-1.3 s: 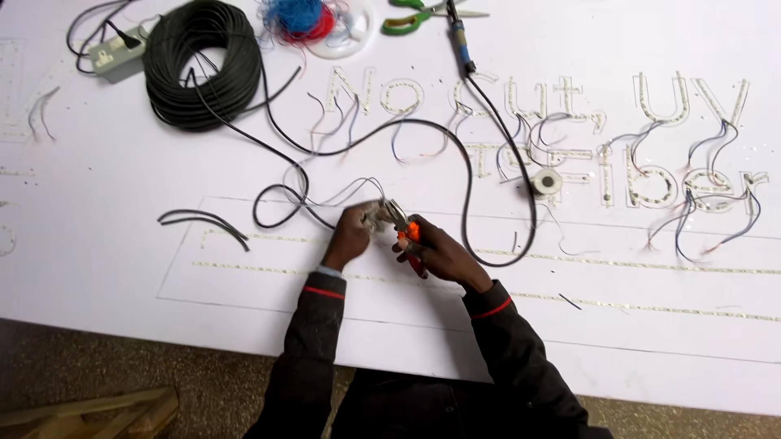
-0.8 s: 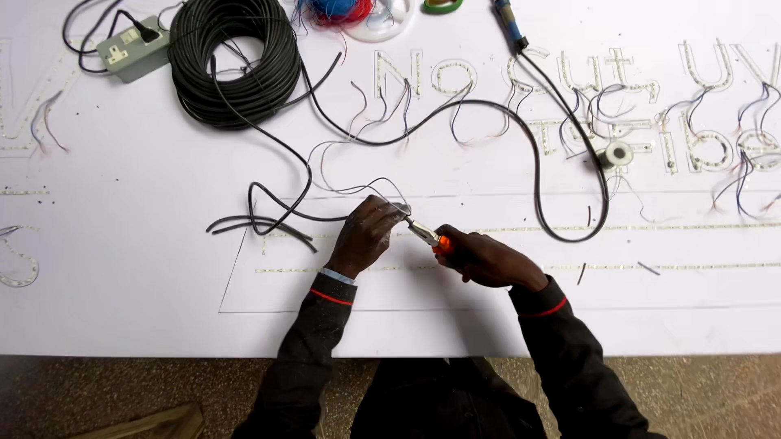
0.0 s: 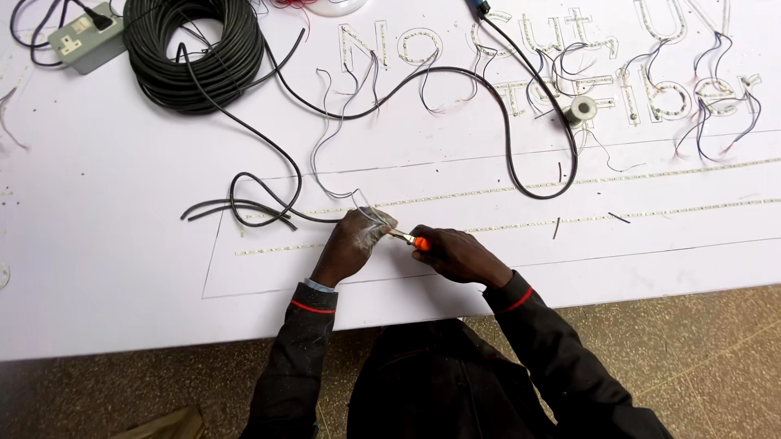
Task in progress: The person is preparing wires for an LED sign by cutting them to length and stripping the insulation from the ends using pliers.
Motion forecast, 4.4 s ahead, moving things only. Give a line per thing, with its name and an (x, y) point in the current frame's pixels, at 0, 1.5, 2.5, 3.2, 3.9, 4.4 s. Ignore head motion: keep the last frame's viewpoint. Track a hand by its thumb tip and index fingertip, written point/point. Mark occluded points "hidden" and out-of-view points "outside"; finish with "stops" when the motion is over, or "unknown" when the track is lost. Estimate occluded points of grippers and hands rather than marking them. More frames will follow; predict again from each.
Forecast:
orange-handled pliers: (415, 241) (341, 178) (498, 203) (456, 164) (442, 201) (442, 201)
long piece of black cable sheath: (250, 189) (250, 241) (421, 146) (383, 193) (361, 151) (368, 109)
free end of coiled black cable: (250, 128) (242, 126) (268, 92) (249, 133) (223, 147) (107, 160)
thin red and blue wires: (320, 171) (323, 124) (384, 82) (366, 122) (276, 155) (348, 177)
left hand: (393, 227)/(398, 224) (290, 128)/(305, 122) (334, 99)/(351, 85) (325, 167)/(314, 157) (308, 187)/(281, 174) (196, 175)/(193, 171)
right hand: (416, 256)/(414, 243) (344, 193)/(344, 180) (492, 216)/(488, 203) (453, 179)/(448, 155) (302, 201)/(296, 191) (419, 104)/(413, 108)

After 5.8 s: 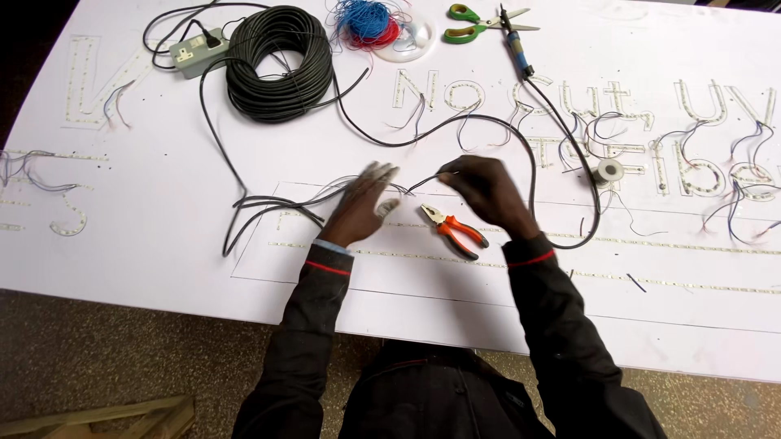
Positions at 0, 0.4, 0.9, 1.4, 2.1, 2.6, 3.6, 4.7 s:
long piece of black cable sheath: (275, 205) (279, 208) (354, 181) (375, 144) (379, 143) (383, 157) (412, 149) (439, 159)
free end of coiled black cable: (220, 146) (233, 148) (245, 150) (272, 157) (341, 128) (343, 132) (318, 152) (349, 117)
thin red and blue wires: (354, 183) (451, 156) (456, 186) (456, 186) (510, 243) (505, 228) (381, 203) (362, 237)
left hand: (393, 200)/(393, 169) (326, 205)/(324, 200) (370, 182)/(380, 197) (369, 126)/(387, 127) (345, 122)/(342, 103) (418, 188)/(419, 180) (347, 196)/(345, 193) (332, 221)/(332, 175)
right hand: (443, 179)/(440, 178) (552, 135)/(544, 143) (380, 220)/(385, 195) (410, 135)/(401, 170) (588, 198)/(564, 235) (576, 172)/(555, 206) (411, 195)/(406, 200) (484, 166)/(467, 161)

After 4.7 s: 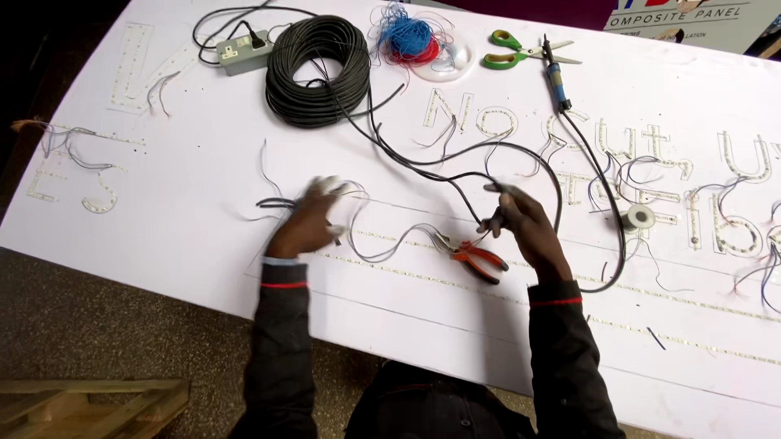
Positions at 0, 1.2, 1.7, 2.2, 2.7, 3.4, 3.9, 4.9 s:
long piece of black cable sheath: (458, 183) (432, 234) (455, 186) (471, 251) (444, 231) (414, 238) (428, 294) (557, 197)
free end of coiled black cable: (372, 137) (355, 165) (335, 147) (342, 159) (340, 146) (345, 151) (275, 177) (380, 134)
thin red and blue wires: (372, 250) (346, 197) (436, 204) (446, 200) (474, 205) (460, 197) (201, 129) (328, 158)
left hand: (345, 230)/(350, 185) (416, 231)/(424, 225) (373, 182)/(373, 182) (378, 186)/(389, 199) (340, 168)/(350, 163) (375, 164)/(385, 163) (156, 149)/(160, 153) (448, 153)/(482, 122)
right hand: (502, 196)/(486, 189) (460, 243)/(452, 244) (533, 185)/(527, 185) (403, 236)/(409, 227) (489, 237)/(494, 200) (426, 180)/(419, 214) (504, 312)/(508, 335) (472, 272)/(474, 246)

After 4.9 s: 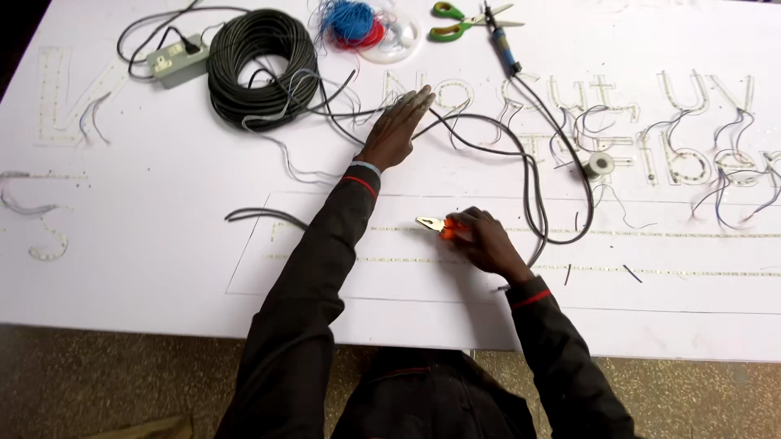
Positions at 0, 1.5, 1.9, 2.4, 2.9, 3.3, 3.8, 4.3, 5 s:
orange-handled pliers: (448, 228) (398, 190) (384, 190) (375, 190) (384, 196) (376, 183) (372, 193) (368, 203) (368, 232)
long piece of black cable sheath: (519, 159) (480, 198) (478, 197) (475, 195) (476, 202) (473, 206) (471, 208) (465, 213) (424, 113)
free end of coiled black cable: (336, 124) (286, 161) (280, 166) (272, 166) (272, 166) (288, 158) (275, 162) (276, 166) (258, 174)
left hand: (407, 132)/(435, 96) (388, 167)/(389, 162) (377, 177)/(380, 176) (370, 178)/(371, 179) (374, 177)/(372, 179) (365, 169)/(365, 178) (363, 181)/(360, 190) (361, 183)/(354, 200) (327, 155)/(337, 156)
right hand: (451, 246)/(449, 220) (402, 216)/(407, 183) (394, 215)/(392, 185) (384, 207)/(384, 179) (373, 202)/(382, 191) (377, 188)/(381, 178) (377, 206)/(378, 185) (357, 215)/(368, 202) (378, 244)/(371, 223)

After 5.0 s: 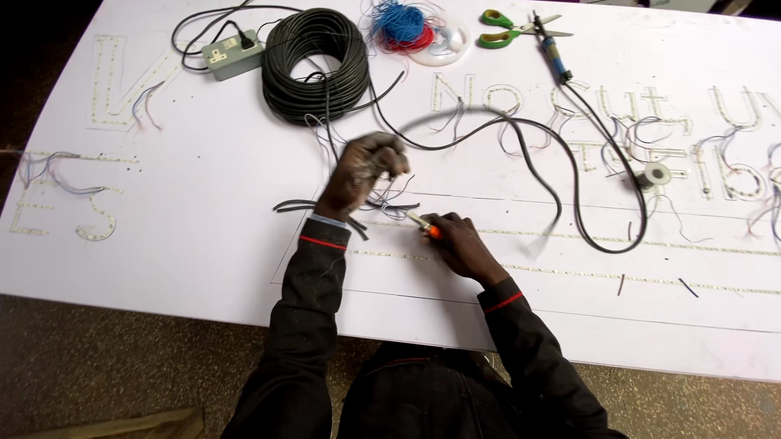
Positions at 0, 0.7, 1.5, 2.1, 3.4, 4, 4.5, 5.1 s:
orange-handled pliers: (431, 229) (427, 217) (445, 200) hidden hidden (466, 204) stops
long piece of black cable sheath: (494, 113) (211, 151) (227, 148) stops
free end of coiled black cable: (336, 156) (336, 156) (336, 156) (340, 166) (312, 177) stops
thin red and blue wires: (372, 189) (372, 189) (374, 170) (385, 194) (490, 185) (570, 193) (586, 212) (461, 224)
left hand: (396, 150)/(403, 152) (223, 187)/(185, 191) (398, 198)/(396, 195) (387, 217)/(382, 206) (473, 177)/(473, 169) (479, 232)/(477, 211) (521, 219)/(519, 217) (446, 184)/(458, 189)
right hand: (430, 245)/(423, 223) (412, 227)/(418, 217) (432, 204)/(442, 182) (444, 171)/(430, 175) (439, 205)/(435, 207) (511, 194)/(493, 201) (496, 228)/(495, 248) (450, 252)/(446, 249)

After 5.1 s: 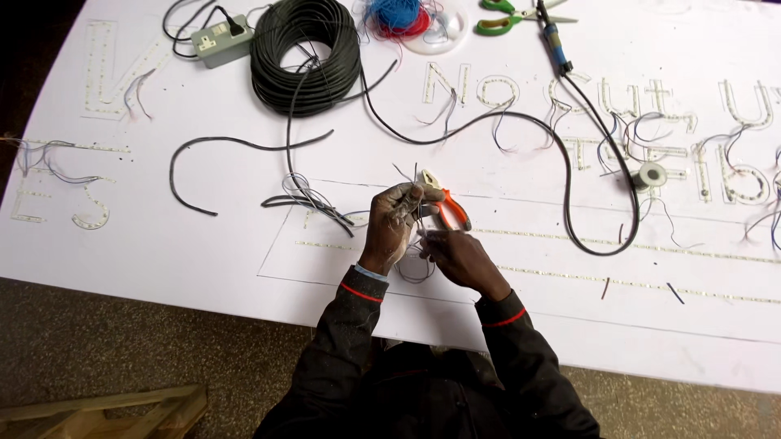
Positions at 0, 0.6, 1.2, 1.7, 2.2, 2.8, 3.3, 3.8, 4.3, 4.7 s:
orange-handled pliers: (445, 202) (445, 202) (445, 202) (445, 202) (445, 202) (445, 202) (445, 202) (455, 190) (453, 199) (447, 202)
thin red and blue wires: (417, 232) (433, 192) (456, 200) (450, 199) (451, 182) (430, 191) (402, 193) (394, 177) (427, 171) (433, 175)
left hand: (420, 182)/(433, 186) (446, 194)/(443, 196) (466, 205)/(457, 227) (459, 205)/(461, 211) (432, 196)/(435, 194) (411, 204)/(410, 209) (397, 199)/(404, 200) (391, 195)/(400, 195) (422, 182)/(430, 175) (434, 188)/(442, 173)
right hand: (425, 249)/(423, 245) (446, 195)/(446, 181) (468, 193)/(460, 177) (461, 191)/(457, 190) (519, 149)/(510, 149) (496, 140)/(491, 140) (476, 158)/(490, 143) (443, 191)/(446, 202) (460, 227)/(458, 191) (455, 231)/(451, 193)

